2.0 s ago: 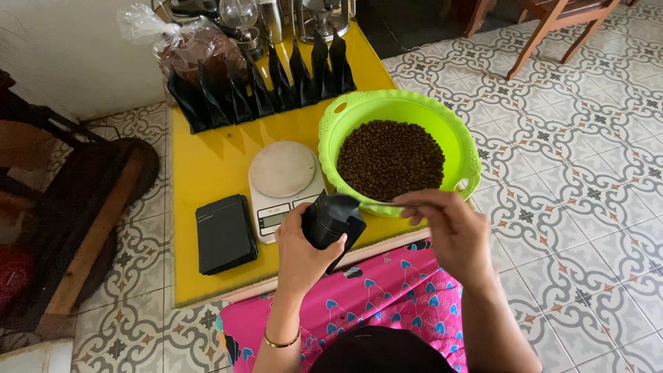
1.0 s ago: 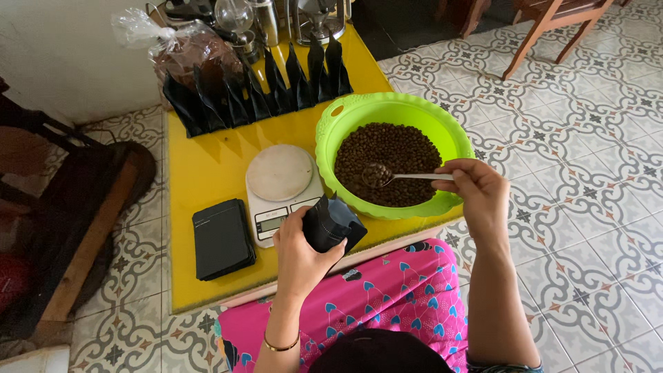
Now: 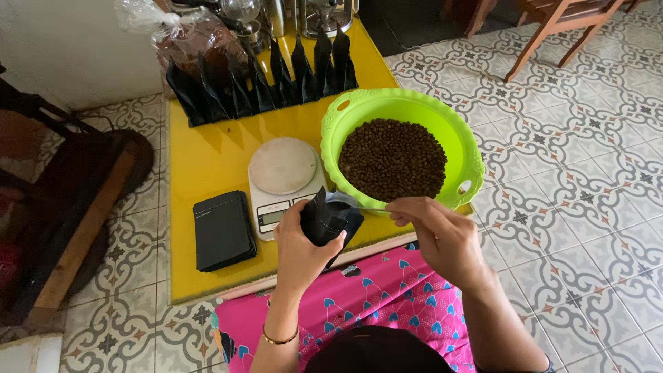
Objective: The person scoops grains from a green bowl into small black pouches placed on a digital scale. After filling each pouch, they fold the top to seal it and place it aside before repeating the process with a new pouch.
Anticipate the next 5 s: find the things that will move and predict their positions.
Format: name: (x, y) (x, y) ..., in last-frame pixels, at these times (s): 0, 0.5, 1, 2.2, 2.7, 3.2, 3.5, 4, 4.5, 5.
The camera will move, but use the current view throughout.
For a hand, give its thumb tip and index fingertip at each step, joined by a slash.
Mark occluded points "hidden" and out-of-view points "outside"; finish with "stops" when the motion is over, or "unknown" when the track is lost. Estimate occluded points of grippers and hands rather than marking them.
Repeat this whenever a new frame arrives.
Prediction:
black stand-up pouch: (331, 222) (334, 223) (333, 222) (331, 225) (331, 224) (334, 221) (333, 221) (321, 218) (269, 151) (276, 149)
metal spoon: (371, 208) (415, 183) (413, 178) (411, 173) (398, 184) (412, 175) (403, 182) (359, 209) (405, 184) (418, 192)
left hand: (343, 239)/(311, 205) (344, 243)/(312, 207) (344, 242)/(312, 206) (341, 242)/(308, 207) (341, 242)/(310, 207) (344, 241)/(312, 205) (343, 240)/(312, 206) (337, 230)/(305, 197) (280, 157)/(259, 133) (291, 183)/(264, 149)
right hand: (409, 210)/(388, 205) (441, 176)/(427, 172) (466, 177)/(457, 168) (445, 179)/(428, 173) (436, 176)/(424, 170) (468, 173)/(459, 165) (464, 172)/(455, 164) (394, 212)/(367, 202) (467, 191)/(455, 185) (475, 198)/(466, 192)

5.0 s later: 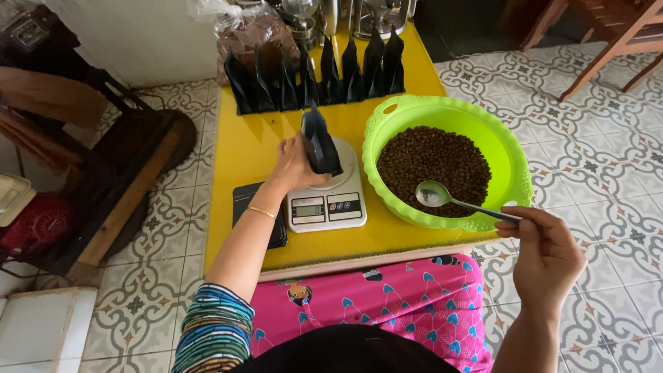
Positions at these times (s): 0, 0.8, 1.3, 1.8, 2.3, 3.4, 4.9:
metal spoon: (464, 204) (433, 166) (441, 170) (453, 159) (441, 141) (328, 112) (443, 160)
left hand: (331, 178)/(308, 142) (318, 179)/(290, 147) (329, 258)/(314, 233) (325, 255)/(310, 229) (340, 259)/(339, 254) stops
right hand: (526, 218)/(518, 211) (464, 162)/(450, 161) (492, 163)/(482, 158) (512, 157)/(501, 151) (506, 136)/(495, 129) (365, 115)/(354, 109) (498, 165)/(491, 158)

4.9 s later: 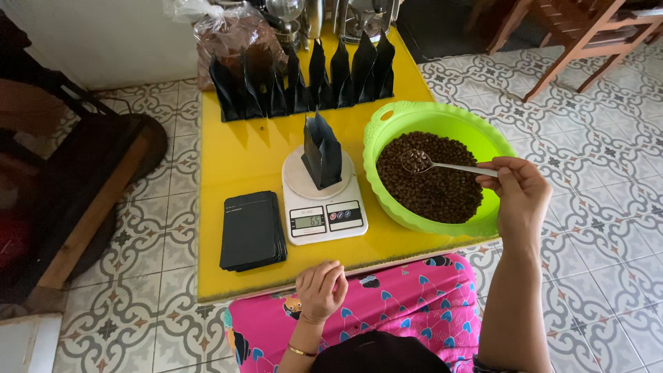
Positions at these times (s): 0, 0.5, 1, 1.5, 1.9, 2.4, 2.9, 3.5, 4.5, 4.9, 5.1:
metal spoon: (445, 166) (410, 129) (362, 114) (344, 121) (424, 158) (423, 187) (442, 170) (419, 139) (350, 125) (425, 165) (436, 181)
right hand: (501, 169)/(494, 162) (474, 124)/(462, 116) (419, 101)/(408, 95) (392, 124)/(373, 118) (472, 168)/(456, 158) (468, 181)/(453, 174) (497, 173)/(490, 166) (481, 138)/(472, 131) (398, 136)/(381, 123) (474, 177)/(461, 167) (481, 188)/(465, 181)

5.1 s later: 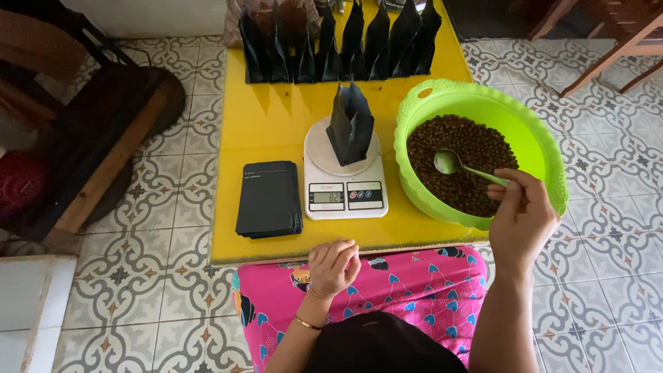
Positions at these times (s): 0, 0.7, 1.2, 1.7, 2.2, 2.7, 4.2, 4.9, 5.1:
metal spoon: (469, 170) (459, 177) (485, 152) (415, 92) (392, 99) (452, 153) (482, 151) (400, 92) (393, 96)
right hand: (519, 183)/(502, 173) (517, 184)/(506, 177) (553, 165)/(542, 157) (483, 95)/(474, 84) (445, 112)/(427, 100) (504, 171)/(500, 159) (549, 166)/(540, 158) (465, 97)/(452, 89) (447, 107)/(430, 98)

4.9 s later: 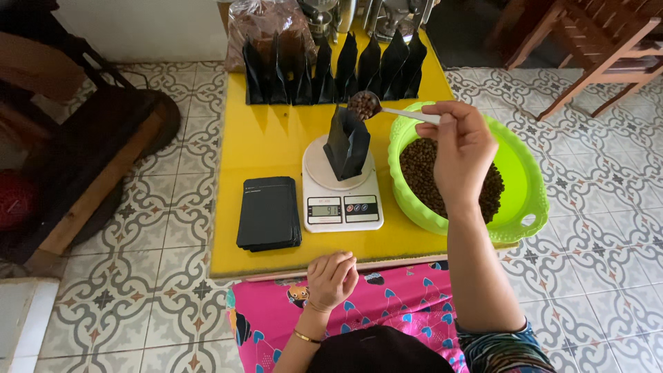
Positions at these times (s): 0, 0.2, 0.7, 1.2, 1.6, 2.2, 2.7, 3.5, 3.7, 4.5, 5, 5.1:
metal spoon: (392, 111) (386, 114) (435, 144) (468, 196) (452, 204) (478, 193) (436, 134) (368, 135) (370, 128) (456, 175) (464, 208) (468, 211)
right hand: (449, 115)/(437, 108) (433, 123)/(418, 116) (491, 156)/(486, 149) (505, 199)/(495, 193) (491, 204)/(480, 199) (537, 202)/(530, 199) (500, 138)/(496, 139) (382, 134)/(370, 134) (398, 129)/(386, 123) (500, 192)/(490, 183) (480, 231)/(474, 225) (480, 225)/(481, 214)

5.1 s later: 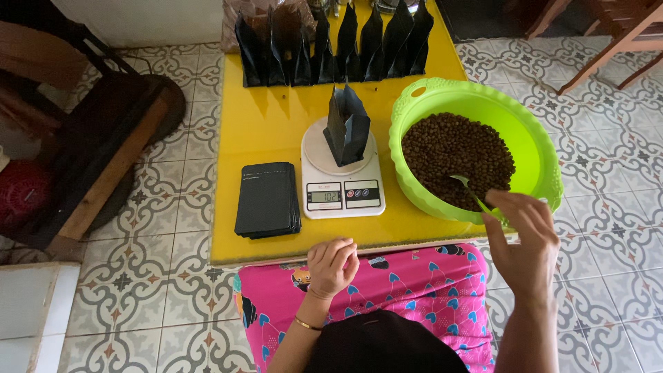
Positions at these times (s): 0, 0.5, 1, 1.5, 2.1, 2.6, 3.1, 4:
black stand-up pouch: (347, 126) (347, 126) (348, 120) (364, 223) (363, 221) (363, 219) (373, 218) (368, 214)
left hand: (354, 249)/(354, 248) (356, 251)/(356, 247) (353, 252)/(356, 249) (349, 255)/(311, 224) (366, 251)/(346, 212) (366, 248)/(347, 224) (375, 249)/(358, 219) (378, 238)/(359, 209)
right hand: (486, 210)/(487, 198) (387, 203)/(393, 176) (338, 153)/(372, 120) (372, 251)/(383, 213) (381, 247)/(388, 213) (378, 243)/(387, 217) (378, 249)/(388, 223) (375, 228)/(382, 210)

